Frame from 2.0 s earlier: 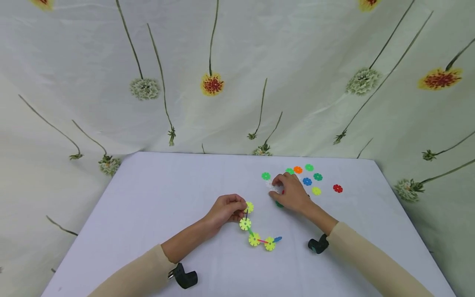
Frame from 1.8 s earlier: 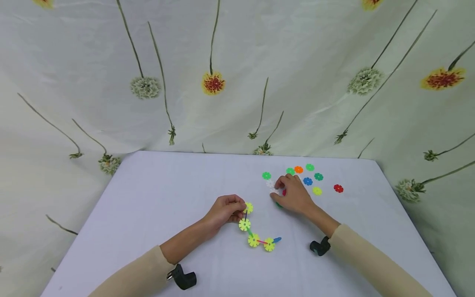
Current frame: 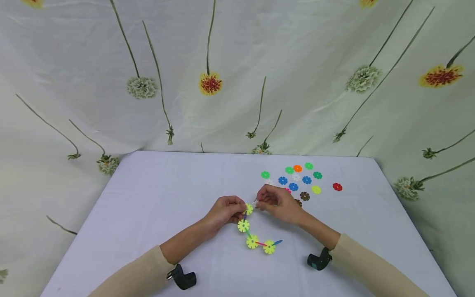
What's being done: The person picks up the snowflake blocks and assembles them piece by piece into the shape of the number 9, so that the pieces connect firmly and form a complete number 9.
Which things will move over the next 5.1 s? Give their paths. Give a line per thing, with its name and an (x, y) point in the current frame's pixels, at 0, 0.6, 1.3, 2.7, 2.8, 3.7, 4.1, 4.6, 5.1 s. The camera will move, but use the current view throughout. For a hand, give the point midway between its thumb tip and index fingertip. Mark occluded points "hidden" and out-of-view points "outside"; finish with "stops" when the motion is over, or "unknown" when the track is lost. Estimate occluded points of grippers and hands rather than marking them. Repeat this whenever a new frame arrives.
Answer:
chain of linked snowflake blocks: (243, 225) (243, 228) (239, 227) (240, 227) (240, 227) (239, 231) (245, 232) (249, 234) (249, 237)
white snowflake block: (255, 204) (255, 207) (249, 204) (249, 205) (249, 205) (249, 208) (248, 206) (250, 208) (247, 212)
white snowflake block: (269, 182) (269, 182) (269, 182) (263, 193) (261, 196) (255, 204) (253, 200) (255, 202) (252, 204)
right hand: (247, 204) (247, 207) (259, 183) (254, 190) (253, 191) (245, 199) (247, 194) (249, 195) (254, 182)

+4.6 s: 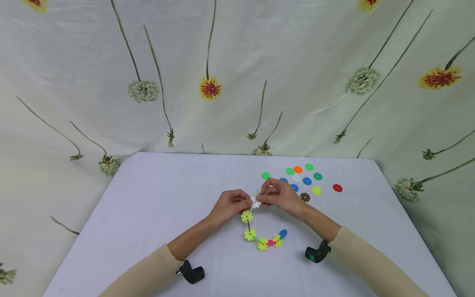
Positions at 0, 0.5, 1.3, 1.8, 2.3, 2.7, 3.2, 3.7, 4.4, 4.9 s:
chain of linked snowflake blocks: (250, 234) (250, 238) (249, 244) (243, 242) (243, 243) (244, 244) (246, 246) (247, 247) stops
white snowflake block: (251, 209) (248, 212) (248, 217) (242, 216) (242, 217) (242, 217) (244, 219) stops
white snowflake block: (256, 202) (253, 205) (252, 210) (246, 209) (246, 210) (247, 210) (248, 212) stops
light green snowflake block: (266, 176) (266, 176) (266, 175) (267, 184) (262, 203) (255, 207) stops
left hand: (242, 203) (240, 205) (240, 210) (233, 209) (233, 209) (234, 210) (236, 211) stops
right hand: (250, 196) (255, 183) (255, 176) (258, 181) (255, 200) (249, 206) (248, 208) (258, 201) (270, 202) (265, 202)

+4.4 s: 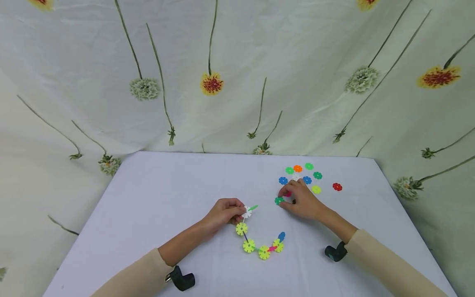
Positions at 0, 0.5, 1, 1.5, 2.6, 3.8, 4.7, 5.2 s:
dark green snowflake block: (279, 200) (274, 202) (268, 202) (261, 206) (260, 204) (259, 208) (257, 208) (253, 208)
pink snowflake block: (287, 194) hidden hidden hidden hidden (287, 193) (282, 194) (267, 205)
left hand: (236, 211) (236, 212) (237, 212) (238, 212) (238, 210) (248, 205) (245, 205) (242, 206)
right hand: (271, 201) (265, 200) (261, 198) (253, 202) (252, 199) (273, 195) (274, 193) (259, 204)

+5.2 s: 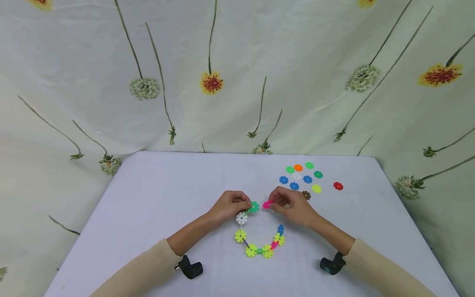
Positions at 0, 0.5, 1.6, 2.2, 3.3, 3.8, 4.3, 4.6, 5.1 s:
chain of linked snowflake blocks: (252, 250) (252, 251) (265, 255) (262, 253) (262, 255) stops
white snowflake block: (240, 227) (240, 228) (248, 236) (244, 237) (243, 238) stops
white snowflake block: (241, 218) (240, 219) (247, 227) (241, 228) (240, 229) stops
light green snowflake block: (248, 212) (247, 212) (251, 219) (244, 219) (244, 221) stops
dark green snowflake block: (254, 207) (252, 208) (256, 213) (248, 213) (248, 214) stops
pink snowflake block: (267, 205) (262, 206) (262, 209) (255, 208) stops
brown snowflake block: hidden hidden (298, 202) (298, 202) (298, 202) (289, 202) (270, 206) (264, 207) (261, 207)
right hand: (260, 204) (254, 207) (254, 211) (269, 203) (288, 204) (279, 200) (263, 203) (258, 203) (254, 205)

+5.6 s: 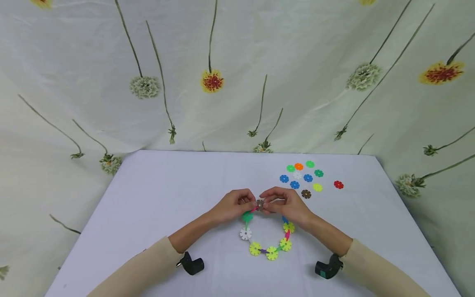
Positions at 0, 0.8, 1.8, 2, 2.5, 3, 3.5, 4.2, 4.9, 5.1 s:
chain of linked snowflake blocks: (272, 253) (273, 254) (274, 254) (275, 254) (275, 254) (277, 254) (281, 252) stops
white snowflake block: (250, 242) (250, 245) (250, 247) (251, 247) (252, 248) (252, 248) (257, 249) (259, 253) stops
white snowflake block: (246, 233) (245, 237) (245, 239) (246, 240) (246, 240) (247, 241) (250, 243) (251, 247) stops
light green snowflake block: (246, 225) (245, 228) (245, 230) (245, 231) (245, 231) (246, 232) (248, 233) (249, 240) stops
dark green snowflake block: (247, 217) (245, 219) (245, 221) (245, 222) (244, 221) (245, 223) (246, 224) (246, 231) stops
pink snowflake block: (255, 210) (252, 212) (251, 214) (251, 213) (251, 214) (250, 215) (250, 217) (247, 219) stops
brown snowflake block: (260, 205) (258, 207) (257, 209) (257, 208) (257, 209) (256, 209) (257, 210) (255, 215) (252, 214) (251, 215)
blue snowflake block: (284, 178) (284, 178) (283, 179) (281, 183) (274, 197) (266, 208) (263, 210) (261, 212) (258, 210) (257, 210)
right hand: (253, 201) (278, 185) (274, 178) (273, 181) (267, 196) (260, 207) (257, 211) (256, 209) (300, 191) (300, 191)

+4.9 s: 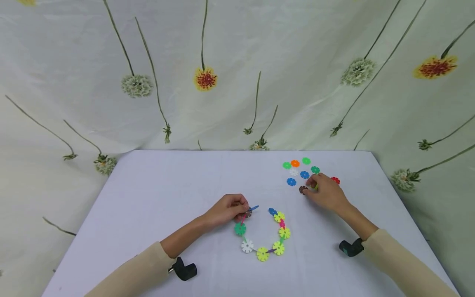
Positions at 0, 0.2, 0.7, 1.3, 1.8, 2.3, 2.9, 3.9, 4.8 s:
white snowflake block: (247, 246) (247, 245) (247, 245) (246, 245) (246, 246) (246, 245) (244, 245) (242, 245) (245, 255)
light green snowflake block: (243, 238) (243, 238) (243, 237) (243, 237) (243, 238) (243, 237) (242, 236) (239, 237) (240, 247)
dark green snowflake block: (240, 229) (240, 229) (240, 228) (240, 228) (240, 230) (240, 228) (239, 227) (236, 227) (236, 238)
brown snowflake block: (303, 190) (303, 189) (294, 191) (268, 202) (261, 206) (261, 206) (262, 207) (255, 204) (252, 210)
right hand: (296, 188) (297, 188) (286, 189) (261, 199) (254, 202) (254, 204) (253, 205) (261, 214) (253, 214)

